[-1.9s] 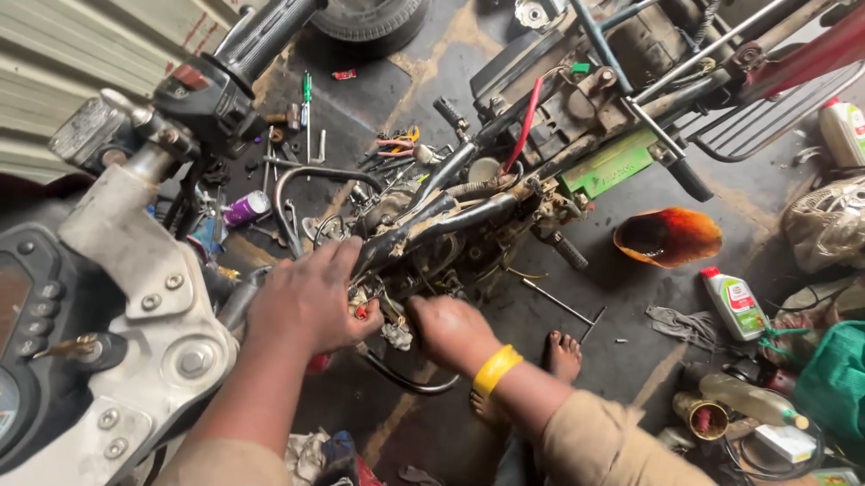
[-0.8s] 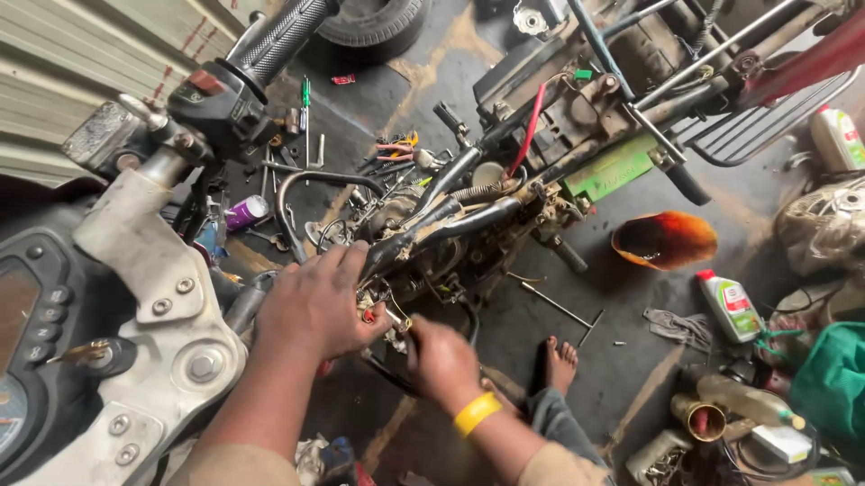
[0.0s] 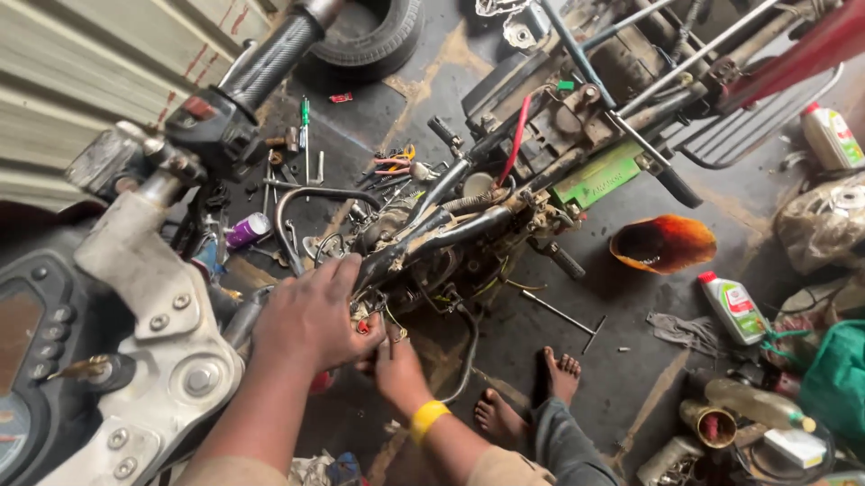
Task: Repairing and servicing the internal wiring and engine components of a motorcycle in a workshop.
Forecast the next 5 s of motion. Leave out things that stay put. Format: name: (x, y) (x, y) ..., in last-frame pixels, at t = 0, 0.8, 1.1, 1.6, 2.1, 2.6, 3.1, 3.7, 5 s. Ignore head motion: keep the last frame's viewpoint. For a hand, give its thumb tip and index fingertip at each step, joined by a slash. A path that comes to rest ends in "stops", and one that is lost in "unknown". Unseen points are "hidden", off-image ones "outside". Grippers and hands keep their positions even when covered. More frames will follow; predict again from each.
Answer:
long steel ring spanner: (388, 321) (390, 324) (391, 326) (398, 315) (399, 318) (399, 321) (405, 313) (412, 304) (401, 326)
right hand: (378, 339)/(375, 332) (415, 294)/(422, 295) (384, 335)/(385, 325) (401, 343)/(399, 331) (416, 304)/(426, 299) (386, 349)/(385, 344) (404, 299)/(417, 306) (418, 314)/(429, 306) (392, 344)/(390, 330)

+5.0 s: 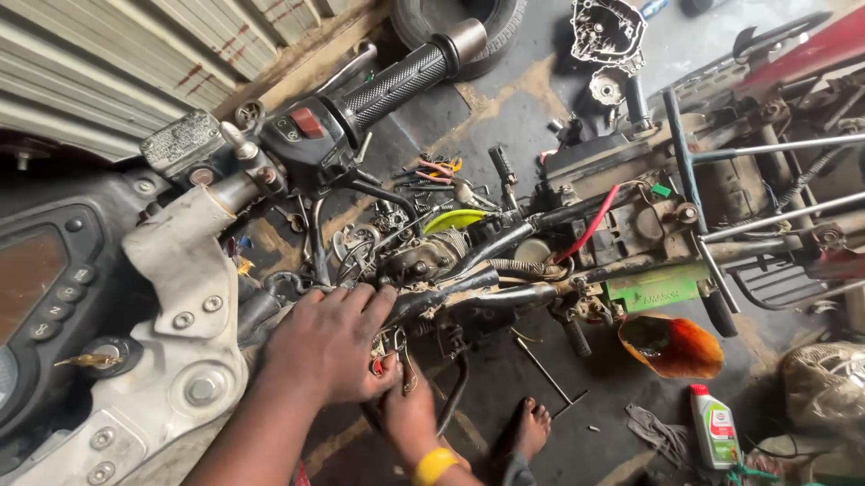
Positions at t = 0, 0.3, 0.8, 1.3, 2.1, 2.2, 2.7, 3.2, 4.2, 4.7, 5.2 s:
long steel ring spanner: (403, 355) (395, 350) (411, 351) (412, 357) (413, 365) (399, 359) (418, 370) (427, 334) hidden hidden (485, 288)
left hand: (391, 360)/(388, 276) (389, 359)/(385, 274) (387, 359)/(387, 282) (387, 358)/(387, 280) (390, 353)/(391, 276) (390, 357)/(394, 280) (389, 358)/(383, 283) (391, 352)/(388, 275) (397, 358)/(386, 273) (398, 358)/(392, 282) (411, 354)/(402, 284)
right hand: (389, 371)/(391, 355) (390, 363)/(379, 357) (419, 368)/(421, 364) (438, 345)/(442, 343) (415, 380)/(419, 388) (398, 390)/(401, 390) (422, 398)/(423, 401) (435, 350)/(444, 352) unknown

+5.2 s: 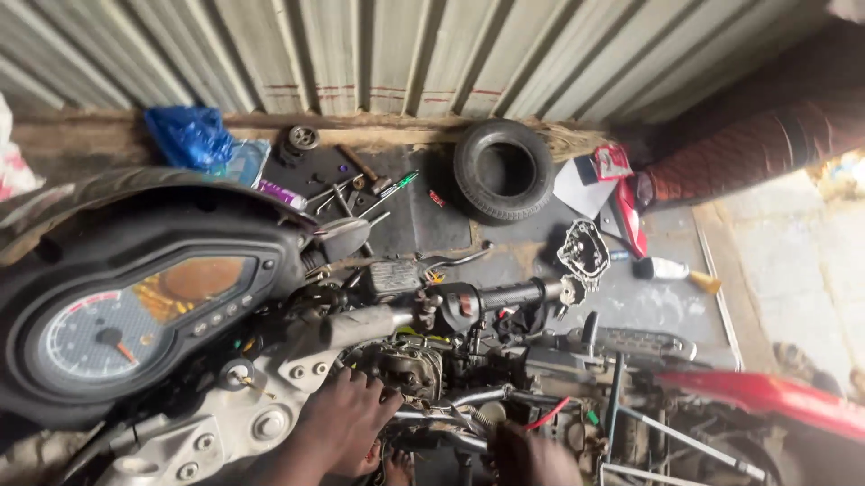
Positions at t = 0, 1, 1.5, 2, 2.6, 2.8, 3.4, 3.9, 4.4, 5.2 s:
long steel ring spanner: (459, 429) (451, 346) (453, 353) (472, 369) (447, 360) (437, 356) (413, 348) (406, 343) (461, 361) outside
right hand: (489, 462)/(486, 455) (459, 324)/(438, 311) (490, 320)/(483, 315) (563, 347)/(537, 374) (450, 249)/(442, 267) (438, 249)/(425, 257) (410, 283)/(403, 248) (411, 266)/(403, 252) (480, 337)/(487, 336) outside

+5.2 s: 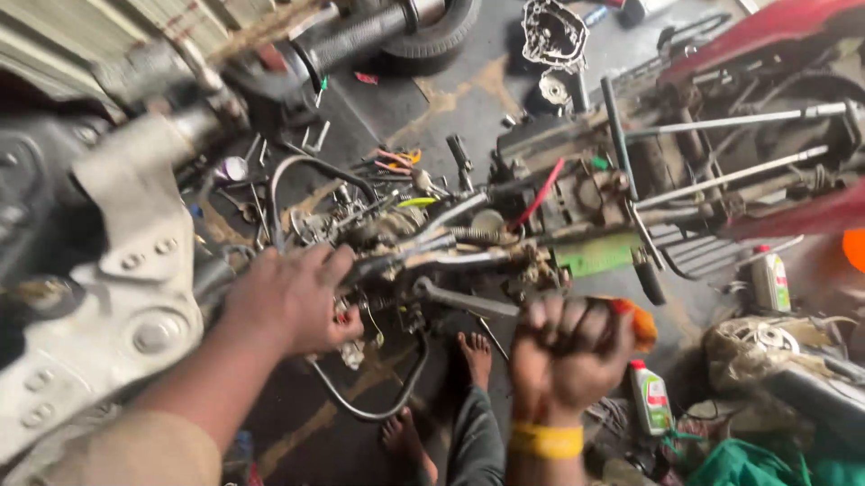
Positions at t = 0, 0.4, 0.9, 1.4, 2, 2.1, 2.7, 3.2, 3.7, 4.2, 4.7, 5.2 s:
long steel ring spanner: (487, 306) (409, 318) (405, 314) (405, 304) (419, 322) (417, 317) (417, 326) (419, 355) (379, 355) (357, 348) (344, 382) (529, 340)
right hand: (618, 300)/(582, 341) (507, 312)/(481, 340) (496, 299)/(470, 328) (483, 275)/(456, 304) (480, 327)/(455, 344) (479, 326)/(456, 341) (437, 335)/(426, 322) (417, 370)/(417, 352) (380, 366)/(384, 374) (352, 361)/(347, 390) (358, 410)/(360, 411) (543, 329)/(544, 317)

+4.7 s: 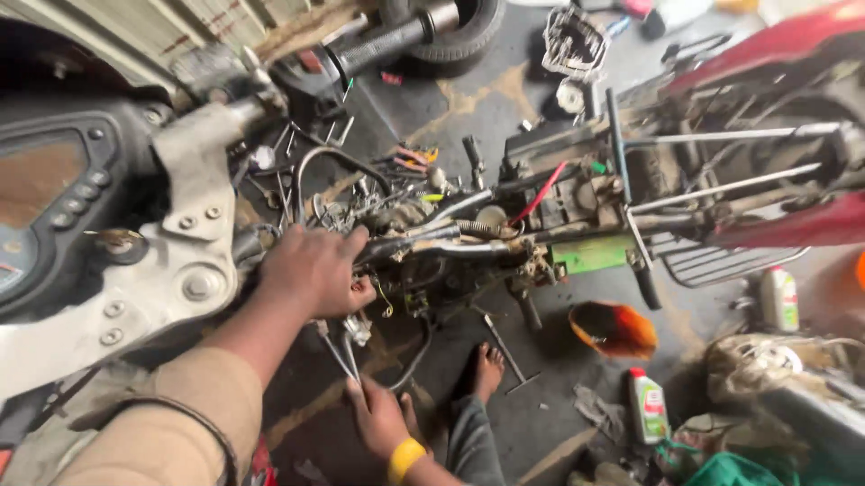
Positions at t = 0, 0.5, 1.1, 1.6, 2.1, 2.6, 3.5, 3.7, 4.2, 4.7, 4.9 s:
long steel ring spanner: (350, 362) (522, 332) (454, 264) (401, 210) (418, 165) (416, 184) (425, 185) (437, 199) (464, 292) (460, 282) (445, 275)
left hand: (368, 291)/(357, 237) (367, 296)/(359, 227) (384, 298)/(375, 246) (384, 292)/(372, 240) (376, 287)/(365, 234) (373, 289)/(364, 237) (373, 288)/(363, 234) (373, 288)/(365, 237) (369, 285)/(361, 236) stops
right hand: (361, 389)/(363, 390) (535, 323)/(538, 313) (430, 199)/(424, 182) (414, 184)/(422, 174) (427, 91)/(421, 114) (438, 94)/(439, 120) (490, 119)/(475, 144) (527, 97)/(506, 136) (570, 299)/(538, 324) (547, 271)/(527, 295) (539, 263)/(513, 289)

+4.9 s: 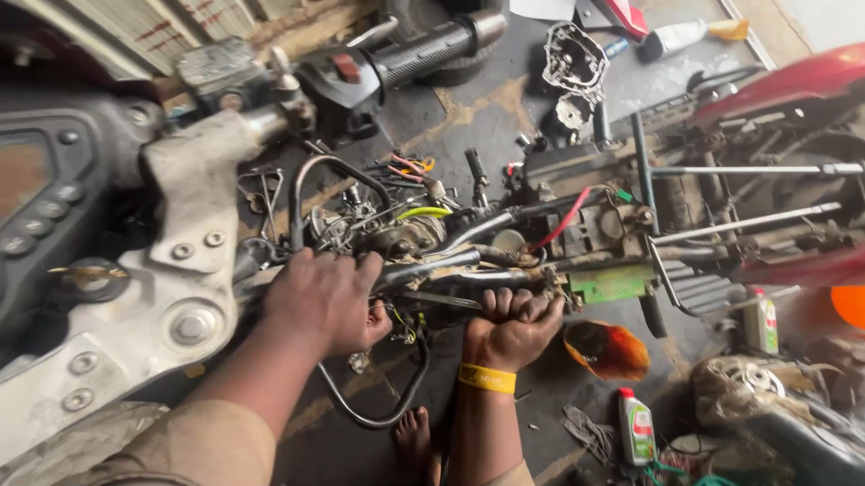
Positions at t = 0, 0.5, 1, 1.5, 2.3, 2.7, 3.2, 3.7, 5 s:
long steel ring spanner: (457, 301) (465, 303) (471, 327) (472, 304) (472, 294) (449, 348) (371, 334) hidden (464, 299)
left hand: (378, 313)/(364, 259) (377, 315)/(366, 259) (377, 320)/(367, 263) (379, 308)/(369, 247) (386, 318)/(373, 255) (393, 319)/(381, 257) (409, 311)/(413, 241) (372, 291)/(363, 226) (386, 310)/(376, 249)
right hand: (559, 293)/(532, 320) (579, 290)/(547, 316) (570, 344)/(532, 345) (547, 301)/(530, 306) (518, 300)/(515, 289) (472, 382)/(465, 357) (316, 356)/(323, 342) unknown

